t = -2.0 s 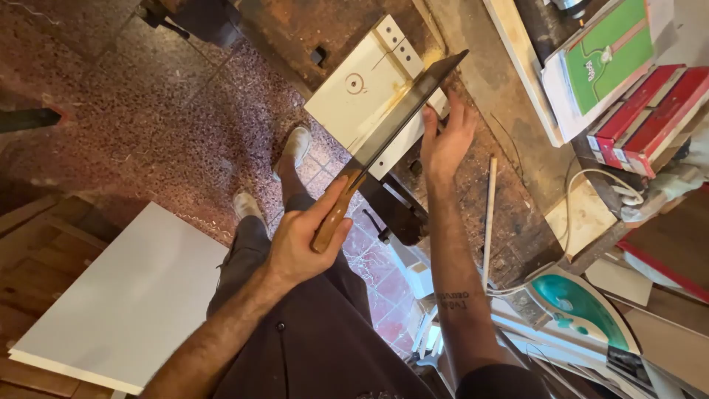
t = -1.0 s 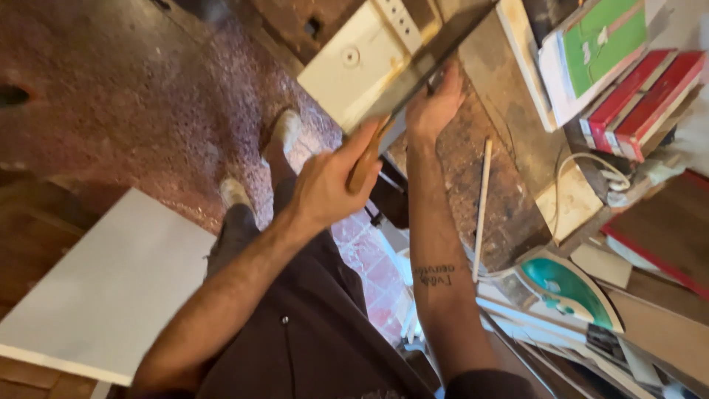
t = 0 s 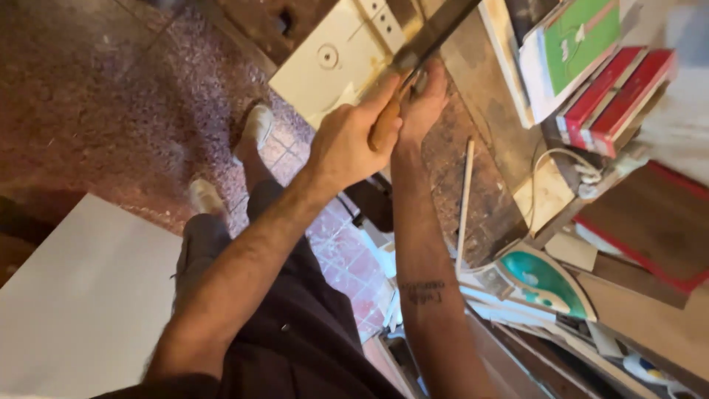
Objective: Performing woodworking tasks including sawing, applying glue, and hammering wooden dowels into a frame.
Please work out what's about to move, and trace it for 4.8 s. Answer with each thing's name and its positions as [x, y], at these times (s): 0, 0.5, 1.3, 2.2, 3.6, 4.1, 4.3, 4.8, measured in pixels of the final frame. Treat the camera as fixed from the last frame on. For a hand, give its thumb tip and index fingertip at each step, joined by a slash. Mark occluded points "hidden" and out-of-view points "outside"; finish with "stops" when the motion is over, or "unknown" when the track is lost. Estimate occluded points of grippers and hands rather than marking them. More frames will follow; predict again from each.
hand saw with wooden handle: [419, 53] [412, 52] [265, 79] [85, 52] [371, 114] [376, 119] [377, 120] [422, 66]
left hand: [394, 124]/[398, 72] [392, 122]/[391, 68] [212, 256]/[190, 180] [100, 265]/[24, 196] [326, 219]/[323, 171] [337, 221]/[327, 166] [331, 224]/[330, 173] [375, 157]/[380, 108]
right hand: [410, 72]/[420, 59] [411, 82]/[420, 62] [388, 65]/[391, 56] outside [413, 87]/[434, 69] [405, 83]/[440, 52] [401, 82]/[420, 60] [402, 82]/[421, 66]

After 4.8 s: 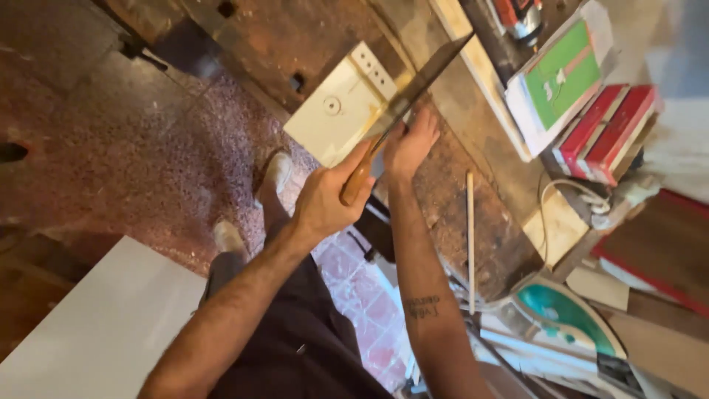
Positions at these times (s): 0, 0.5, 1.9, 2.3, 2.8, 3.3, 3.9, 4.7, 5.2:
hand saw with wooden handle: [401, 107] [398, 99] [384, 105] [357, 127] [330, 166] [272, 179] [212, 172] [168, 145] [350, 158]
left hand: [368, 182]/[369, 142] [378, 171]/[377, 130] [358, 181]/[352, 142] [336, 206]/[336, 163] [298, 249]/[297, 202] [237, 286]/[218, 233] [193, 283]/[167, 235] [165, 273]/[124, 228] [305, 255]/[305, 209]
right hand: [398, 125]/[413, 110] [394, 124]/[409, 106] [397, 116]/[411, 100] [394, 123]/[408, 103] [396, 121]/[415, 103] [372, 106]/[379, 99] [366, 106]/[370, 101] [359, 50]/[370, 37] [401, 130]/[420, 115]

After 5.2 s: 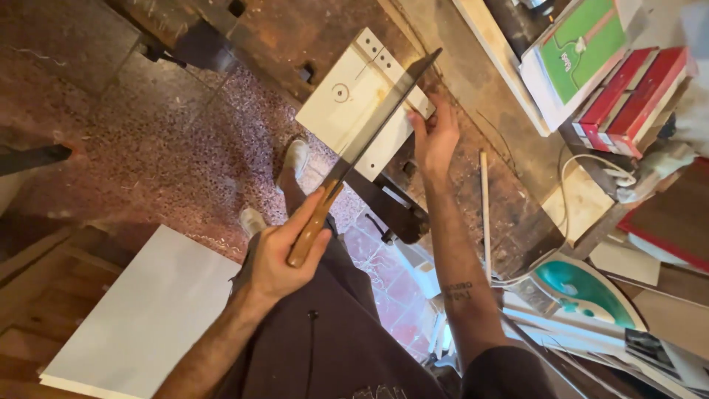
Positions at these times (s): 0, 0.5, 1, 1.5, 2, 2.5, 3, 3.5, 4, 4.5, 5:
hand saw with wooden handle: [361, 144] [371, 144] [373, 142] [373, 145] [399, 110] [409, 82] [402, 77] [371, 123] [360, 139] [354, 130] [318, 183]
left hand: [325, 234]/[322, 193] [337, 228]/[334, 189] [341, 226]/[337, 187] [344, 229]/[342, 188] [375, 188]/[370, 144] [394, 146]/[390, 101] [391, 133]/[387, 97] [347, 196]/[344, 153] [329, 215]/[329, 175] [334, 207]/[333, 166] [289, 270]/[285, 227]
right hand: [413, 111]/[431, 96] [412, 111]/[431, 95] [410, 108]/[427, 91] [410, 111]/[425, 93] [416, 119]/[426, 85] [410, 98]/[421, 88] [407, 101]/[421, 89] [409, 106]/[424, 89] [407, 105]/[422, 87] [405, 104]/[417, 87] [394, 105]/[411, 81]

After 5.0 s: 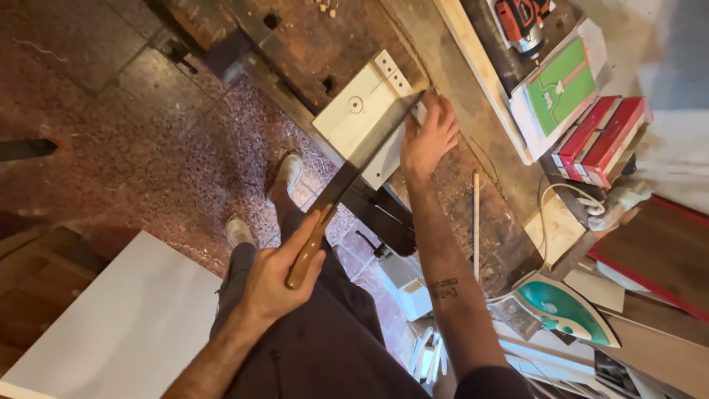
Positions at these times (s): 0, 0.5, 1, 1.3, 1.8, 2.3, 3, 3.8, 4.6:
hand saw with wooden handle: [349, 175] [290, 150] [278, 141] [281, 114] [214, 90] outside outside outside outside
left hand: [315, 257]/[316, 214] [271, 246]/[261, 200] [263, 240]/[248, 198] [266, 210]/[249, 166] [222, 199]/[187, 160] [129, 81]/[92, 30] [86, 71]/[48, 18] [75, 77]/[33, 27] [87, 89]/[40, 38]
right hand: [407, 120]/[425, 98] [391, 105]/[397, 107] [388, 102]/[396, 103] [393, 92]/[398, 92] outside outside outside outside outside

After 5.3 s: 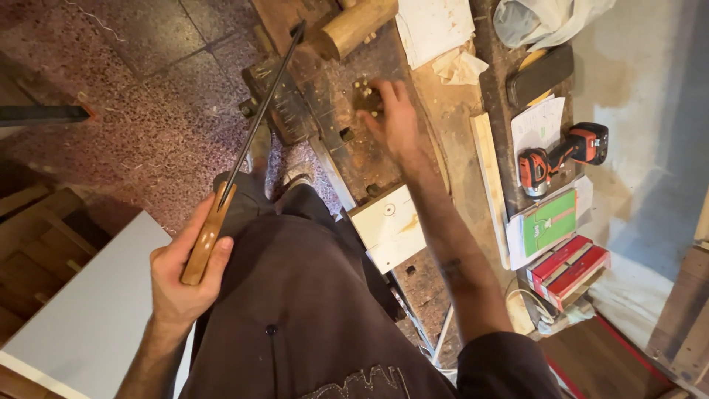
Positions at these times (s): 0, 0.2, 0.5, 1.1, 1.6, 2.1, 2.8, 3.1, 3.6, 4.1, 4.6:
hand saw with wooden handle: [245, 150] [241, 149] [239, 145] [273, 180] [409, 259] [440, 287] [432, 268] [419, 284] [424, 282] [417, 278] [416, 278]
short wooden dowel: [427, 232] [427, 232] [427, 232] [438, 239] [446, 244] [444, 246] hidden hidden hidden hidden hidden
left hand: [225, 239]/[211, 201] [219, 240]/[205, 203] [221, 234]/[203, 196] [250, 271]/[233, 231] [367, 324]/[373, 295] [396, 341]/[407, 313] [404, 303]/[414, 276] [381, 330]/[389, 299] [389, 323]/[396, 295] [379, 324]/[385, 294] [380, 324]/[386, 292]
right hand: [360, 116]/[371, 87] [361, 103]/[362, 92] [357, 100]/[358, 78] [407, 140]/[415, 127] [441, 244]/[458, 233] [434, 240]/[453, 232] [436, 238]/[446, 231] [439, 248]/[451, 229] [435, 234]/[447, 230] [430, 242]/[440, 233] [434, 234]/[443, 222]

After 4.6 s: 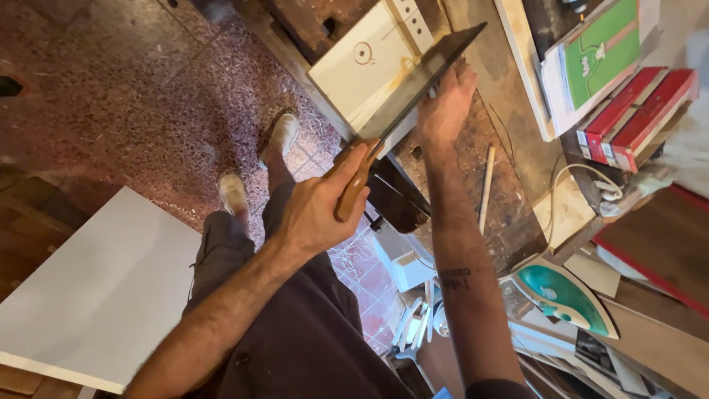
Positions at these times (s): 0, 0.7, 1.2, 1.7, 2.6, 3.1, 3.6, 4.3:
hand saw with wooden handle: [403, 105] [384, 122] [384, 109] [404, 77] [383, 118] [386, 120] [201, 39] outside
left hand: [365, 193]/[362, 143] [345, 211]/[342, 160] [347, 196]/[344, 147] [379, 142]/[389, 103] [342, 206]/[338, 159] [334, 232]/[325, 169] [204, 204]/[154, 144] [15, 70]/outside
right hand: [435, 87]/[443, 60] [439, 90]/[441, 61] [433, 87]/[437, 60] [426, 93]/[435, 75] [434, 90]/[442, 57] [448, 85]/[454, 74] [391, 23]/[400, 19] outside

